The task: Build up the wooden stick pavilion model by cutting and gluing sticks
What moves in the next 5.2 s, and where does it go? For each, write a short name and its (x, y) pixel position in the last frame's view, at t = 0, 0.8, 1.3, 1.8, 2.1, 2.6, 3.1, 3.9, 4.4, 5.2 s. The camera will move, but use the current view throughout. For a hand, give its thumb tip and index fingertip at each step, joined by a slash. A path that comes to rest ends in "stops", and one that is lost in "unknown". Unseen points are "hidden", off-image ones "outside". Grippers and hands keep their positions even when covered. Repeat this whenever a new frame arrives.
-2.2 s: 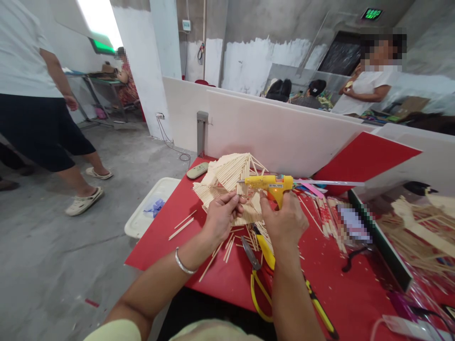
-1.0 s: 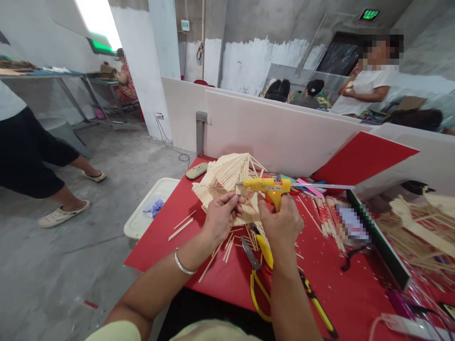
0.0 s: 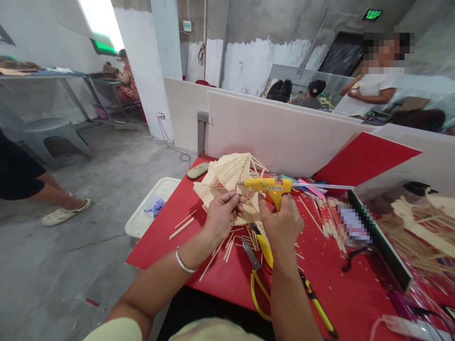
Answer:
yellow hot glue gun: (272, 188) (273, 188) (273, 188) (272, 188) (273, 189) (272, 189) (274, 188) (320, 222) (335, 260) (335, 268)
small glued wooden stick piece: (240, 190) (240, 190) (240, 191) (241, 190) (241, 190) (240, 191) (241, 191) (282, 242) (295, 260) hidden
left hand: (242, 195)/(238, 194) (243, 195)/(239, 195) (242, 195)/(238, 195) (243, 196)/(239, 195) (243, 195)/(239, 195) (243, 195)/(239, 195) (242, 195)/(239, 196) (277, 245)/(274, 236) (296, 263)/(292, 259) (272, 259)/(275, 258)
right hand: (262, 196)/(276, 197) (262, 196)/(275, 198) (262, 196)/(276, 198) (262, 195)/(276, 197) (262, 196)/(276, 197) (262, 196)/(276, 196) (261, 196)/(277, 197) (316, 233)/(324, 233) (342, 269)/(341, 271) (297, 257)/(298, 259)

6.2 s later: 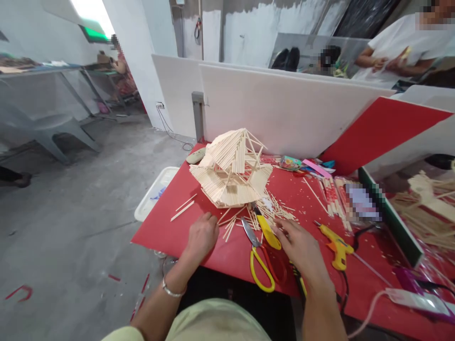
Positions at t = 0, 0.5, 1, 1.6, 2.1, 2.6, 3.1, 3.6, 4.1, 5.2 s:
small glued wooden stick piece: hidden hidden hidden hidden (232, 192) (212, 185) (217, 178) (220, 176) (217, 177) (219, 193)
short wooden stick: hidden hidden hidden hidden hidden hidden hidden (229, 176) (227, 168) (276, 182)
left hand: (214, 225)/(214, 230) (228, 232)/(230, 232) (234, 224)/(232, 221) (256, 229)/(262, 229) (235, 199)/(237, 197) (215, 183)/(216, 194) (217, 175)/(215, 186) (213, 175)/(212, 178) (212, 177)/(211, 179) (217, 192)/(216, 193)
right hand: (276, 228)/(274, 222) (252, 240)/(248, 235) (297, 210)/(295, 211) (288, 203)/(286, 203) (237, 201)/(231, 195) (219, 199)/(210, 187) (223, 190)/(220, 183) (230, 179)/(229, 179) (229, 176)/(229, 168) (284, 185)/(283, 188)

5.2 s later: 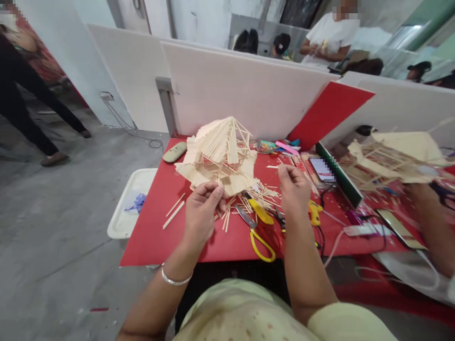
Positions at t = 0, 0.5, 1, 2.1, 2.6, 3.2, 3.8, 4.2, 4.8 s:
yellow hot glue gun: (314, 212) (314, 212) (314, 212) (314, 212) (314, 212) (314, 212) (322, 190) (301, 155) (279, 152)
small glued wooden stick piece: (225, 188) hidden hidden hidden (242, 198) (299, 207) (272, 189) (239, 170) (233, 166)
short wooden stick: (273, 167) (289, 193) (255, 211) (239, 232) stops
left hand: (224, 188)/(220, 189) (263, 218)/(260, 221) (241, 227)/(238, 228) (226, 227)/(228, 228) (245, 202)/(240, 199) (301, 209)/(290, 208) (274, 193)/(268, 196) (237, 167)/(232, 173) (232, 163)/(229, 168)
right hand: (281, 168)/(277, 171) (299, 192)/(294, 197) (266, 210)/(261, 212) (238, 222)/(240, 224) (250, 206)/(241, 201) (309, 208)/(306, 201) (318, 204)/(319, 200) (291, 172)/(297, 166) (270, 170)/(284, 167)

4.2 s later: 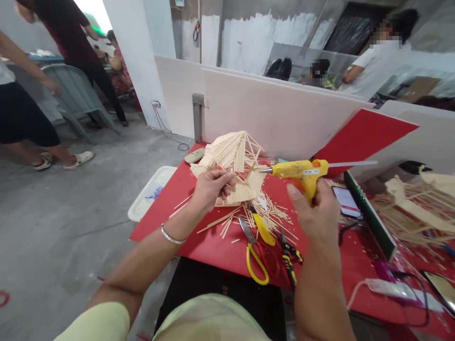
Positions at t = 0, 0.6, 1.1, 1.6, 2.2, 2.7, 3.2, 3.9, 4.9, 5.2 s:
yellow hot glue gun: (302, 173) (280, 168) (278, 166) (275, 166) (283, 169) (304, 223) (311, 232) (310, 236) stops
small glued wooden stick piece: (238, 176) (235, 173) (236, 172) (235, 172) (232, 173) (252, 228) hidden hidden hidden hidden
left hand: (236, 173)/(232, 178) (234, 170)/(232, 174) (234, 169)/(231, 172) (231, 170)/(230, 172) (229, 175)/(226, 178) (255, 229)/(251, 232) (237, 223)/(236, 224) (215, 215)/(213, 215) (202, 218)/(203, 220) (225, 222)/(222, 226)
right hand: (286, 187)/(296, 183) (267, 181)/(283, 182) (264, 179)/(280, 178) (263, 178)/(279, 176) (267, 182)/(286, 178) (305, 233)/(309, 233) (314, 240)/(320, 243) (244, 232)/(242, 234) (232, 235)/(229, 237) (234, 234)/(231, 236)

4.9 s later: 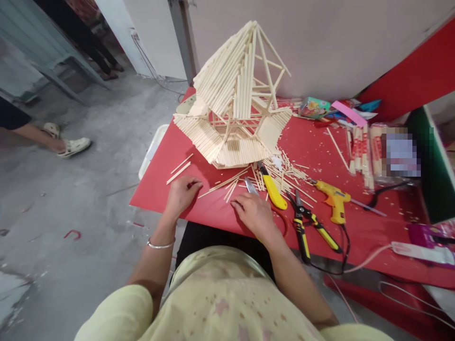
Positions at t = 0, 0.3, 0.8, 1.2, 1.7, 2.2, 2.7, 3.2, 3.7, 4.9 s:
black and yellow cutting pliers: (304, 219) (304, 219) (304, 219) (304, 219) (304, 219) (304, 219) (302, 224) (274, 231) (250, 239) (275, 219)
thin wooden stick: hidden hidden hidden hidden (246, 203) (254, 195) (255, 199) (242, 196) (235, 198) hidden
left hand: (201, 183)/(202, 185) (227, 188)/(225, 191) (224, 188)/(220, 190) (224, 193)/(224, 194) (242, 208)/(239, 205) (251, 209)/(250, 205) (255, 207)/(251, 207) (240, 205)/(240, 204) (232, 204)/(230, 208) (226, 200)/(227, 201)
right hand: (235, 201)/(233, 202) (237, 201)/(235, 202) (254, 217)/(252, 217) (303, 227)/(302, 218) (257, 198)/(252, 187) (270, 206)/(268, 186) (305, 249)/(320, 225) (277, 270)/(265, 240) (251, 271)/(243, 251) (272, 245)/(266, 220)

